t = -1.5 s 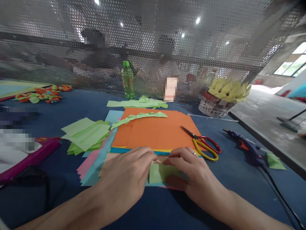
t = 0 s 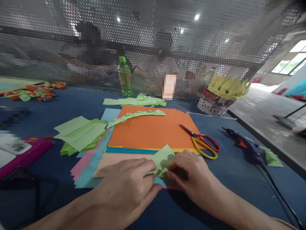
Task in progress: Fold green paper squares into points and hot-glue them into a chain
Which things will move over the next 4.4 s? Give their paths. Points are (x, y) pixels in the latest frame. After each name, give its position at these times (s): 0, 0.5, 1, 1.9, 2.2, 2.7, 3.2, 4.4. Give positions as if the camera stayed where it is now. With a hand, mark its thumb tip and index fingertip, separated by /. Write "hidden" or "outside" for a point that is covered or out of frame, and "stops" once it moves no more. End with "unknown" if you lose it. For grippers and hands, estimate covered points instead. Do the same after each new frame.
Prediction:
left hand: (158, 182)/(153, 187) (156, 180)/(156, 186) (157, 185)/(154, 190) (161, 186)/(166, 185) (160, 184)/(165, 184) (156, 181)/(165, 178) (157, 184)/(165, 189) (166, 196)/(167, 190)
right hand: (166, 173)/(173, 177) (168, 171)/(175, 176) (170, 173)/(174, 171) (185, 172)/(175, 162) (194, 167)/(176, 160) (187, 168)/(172, 167) (175, 187)/(171, 185) (171, 172)/(176, 173)

